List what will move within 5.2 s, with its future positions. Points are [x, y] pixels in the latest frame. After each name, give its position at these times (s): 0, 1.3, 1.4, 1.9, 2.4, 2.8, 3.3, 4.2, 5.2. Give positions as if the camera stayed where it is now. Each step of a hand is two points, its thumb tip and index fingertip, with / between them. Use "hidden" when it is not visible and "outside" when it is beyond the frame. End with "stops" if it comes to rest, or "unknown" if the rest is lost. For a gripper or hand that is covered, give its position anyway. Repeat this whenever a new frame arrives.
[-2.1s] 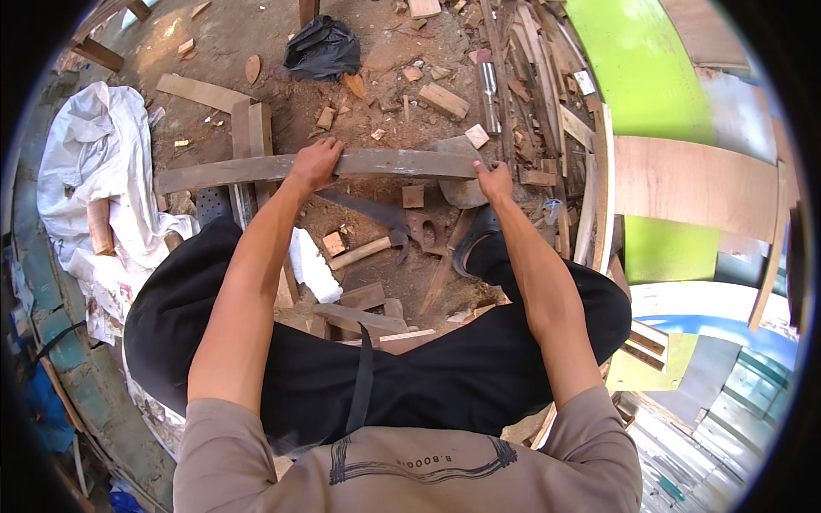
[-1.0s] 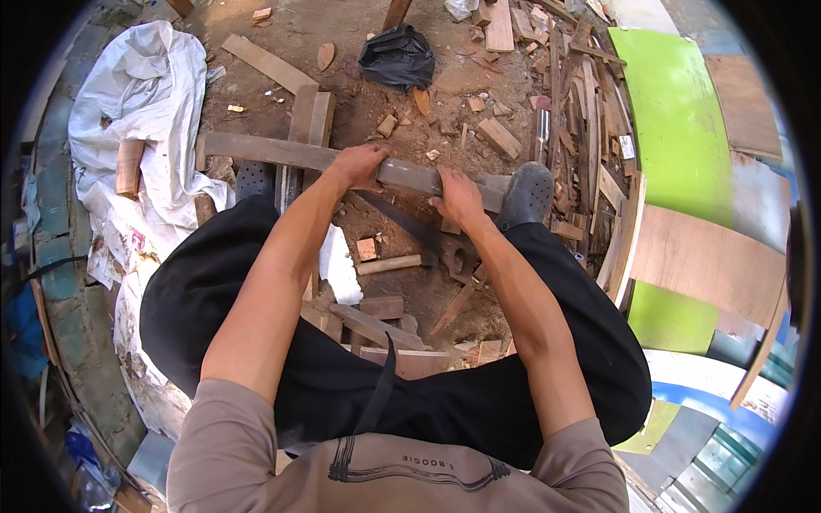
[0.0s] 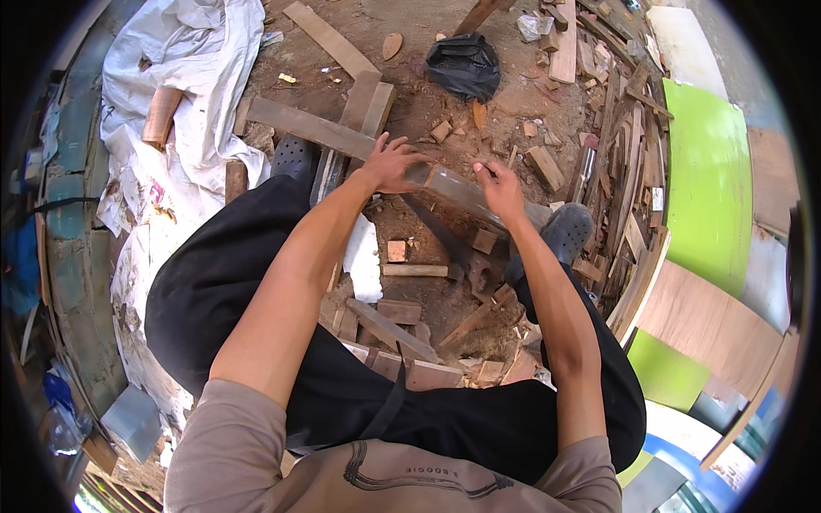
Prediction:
small thin marking tool: [485, 167] [428, 166] hidden hidden hidden hidden hidden [429, 164] [461, 135]
right hand: [478, 168]/[476, 164] [433, 173]/[430, 168] [436, 177]/[435, 173] [431, 178]/[432, 173] [432, 173]/[432, 169] [436, 172]/[437, 170] [436, 170]/[438, 169] [437, 169]/[434, 162] [463, 139]/[461, 139]

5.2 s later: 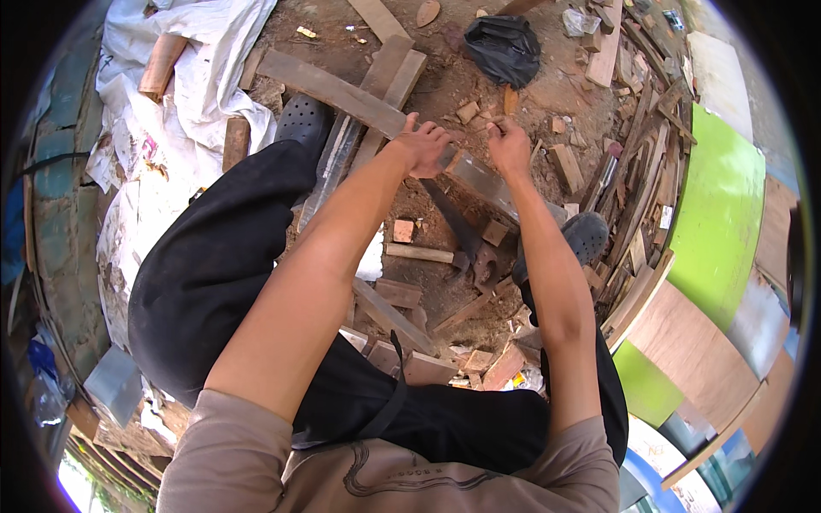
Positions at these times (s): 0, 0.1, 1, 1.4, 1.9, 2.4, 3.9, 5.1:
small thin marking tool: [489, 121] [482, 125] [470, 133] [460, 151] [454, 162] stops
right hand: [490, 125]/[488, 124] [477, 129]/[475, 129] [475, 132]/[472, 127] [463, 157]/[466, 154] [452, 169]/[459, 164] [446, 170]/[455, 166] [455, 178]/[461, 166] [451, 179]/[454, 168]

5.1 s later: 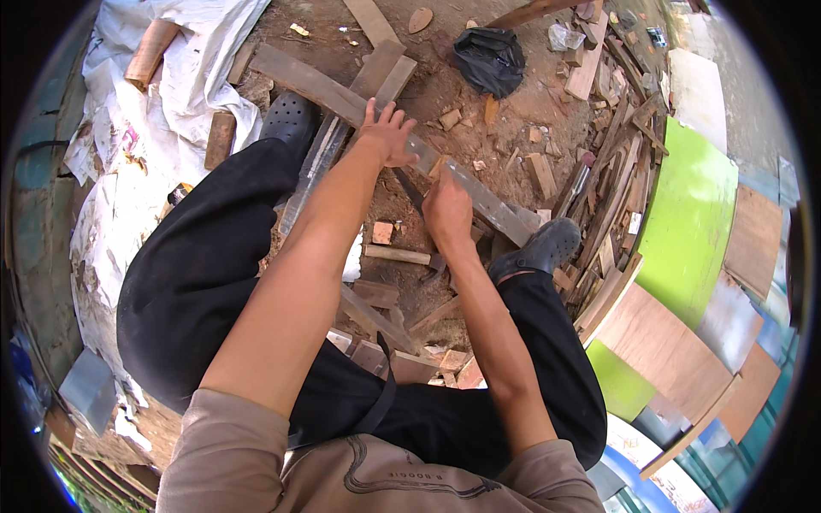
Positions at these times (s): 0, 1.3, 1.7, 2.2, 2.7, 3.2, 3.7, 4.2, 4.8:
small thin marking tool: [443, 167] hidden [432, 172] [424, 188] [436, 162] hidden hidden hidden hidden
right hand: [436, 184]/[439, 174] [438, 177]/[444, 166] [416, 192]/[422, 192] [421, 207]/[426, 194] [419, 189]/[425, 183] [411, 275]/[406, 272] [553, 277]/[545, 270] [554, 307]/[549, 300] [542, 317]/[541, 309]

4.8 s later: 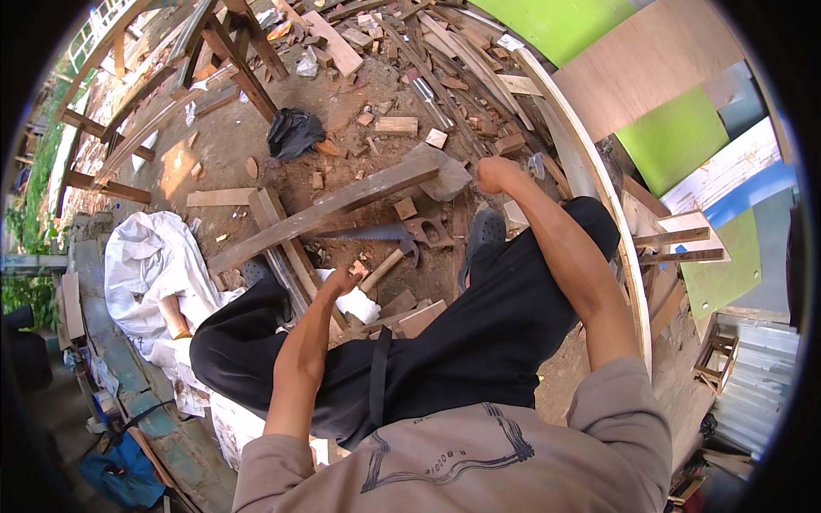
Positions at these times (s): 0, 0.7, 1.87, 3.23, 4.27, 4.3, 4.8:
long wooden plank: [321, 213] [321, 213] [321, 213] [300, 229] [315, 219] stops
short wooden plank: [387, 182] [387, 182] [359, 198] [172, 162] [152, 86] stops
left hand: [361, 274]/[353, 266] [340, 216]/[331, 195] [344, 209]/[334, 174] [210, 169]/[208, 177] [160, 112]/[173, 120] [166, 118]/[179, 128] [342, 228]/[321, 209]
right hand: [488, 184]/[488, 180] [479, 206]/[474, 204] [413, 216]/[406, 182] [342, 205]/[350, 194] [365, 214]/[373, 204] [371, 215]/[380, 204] [420, 225]/[424, 209]

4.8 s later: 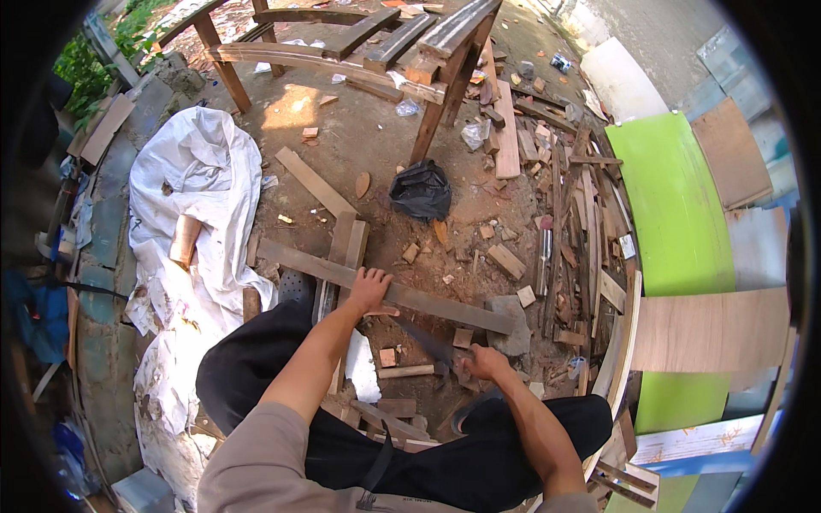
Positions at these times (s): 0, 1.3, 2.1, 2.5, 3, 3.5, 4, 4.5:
long wooden plank: [386, 291] [395, 307] [384, 309] [387, 304] [382, 303] [401, 310] stops
handsaw with wooden handle: [439, 350] [420, 343] [438, 354] [447, 355] [510, 394] [550, 351] [533, 346] [519, 346]
left hand: [396, 310]/[389, 276] [394, 335]/[395, 296] [427, 368]/[442, 344] [390, 318]/[392, 283] [378, 316]/[379, 289] [402, 321]/[404, 292] [386, 317]/[393, 293] [388, 314]/[390, 281]
right hand: [464, 362]/[473, 348] [458, 371]/[470, 366] [455, 370]/[462, 371] [479, 383]/[479, 382] [537, 427]/[540, 403] [573, 411]/[580, 391] [559, 385]/[552, 381] [533, 379]/[532, 376]

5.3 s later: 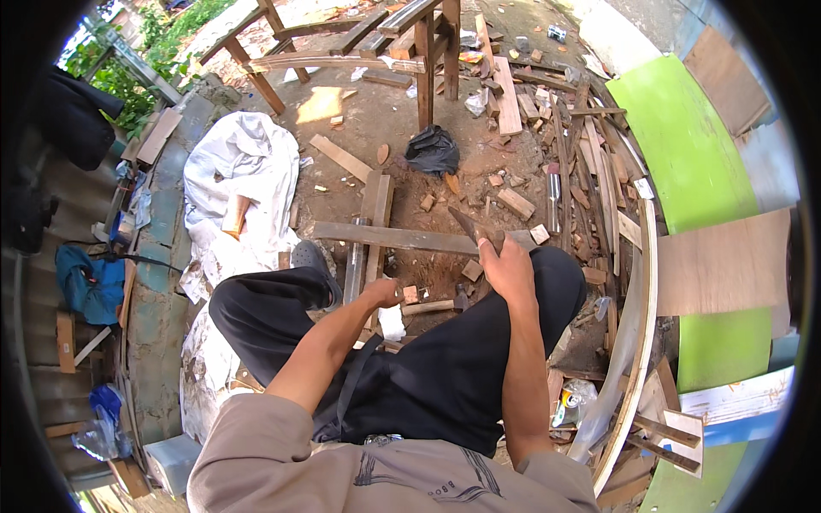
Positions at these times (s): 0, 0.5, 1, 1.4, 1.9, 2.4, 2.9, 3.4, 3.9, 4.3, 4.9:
long wooden plank: [421, 240] [421, 240] [422, 242] [438, 244] [424, 242] [423, 243] [425, 246] [429, 246] [423, 244] stops
handsaw with wooden handle: [477, 235] [475, 234] [496, 266] [522, 286] [464, 270] [442, 275] [438, 282] [451, 279] [443, 276] [435, 279] [434, 279]
left hand: [399, 298]/[391, 283] [408, 271]/[398, 269] [414, 241]/[410, 235] [423, 266]/[425, 242] [423, 275]/[426, 241] [425, 253]/[425, 241] [439, 241]/[432, 240] [448, 244]/[435, 239] [440, 239]/[433, 241] [441, 240]/[430, 239] [437, 240]/[427, 237]
right hand: [480, 242]/[493, 242] [489, 247]/[497, 251] [509, 285]/[527, 263] [533, 327]/[548, 308] [463, 313]/[484, 292] [437, 314]/[455, 292] [428, 314]/[448, 290] [441, 317]/[461, 297] [434, 313]/[454, 294] [424, 312]/[444, 291] [424, 307]/[440, 289]

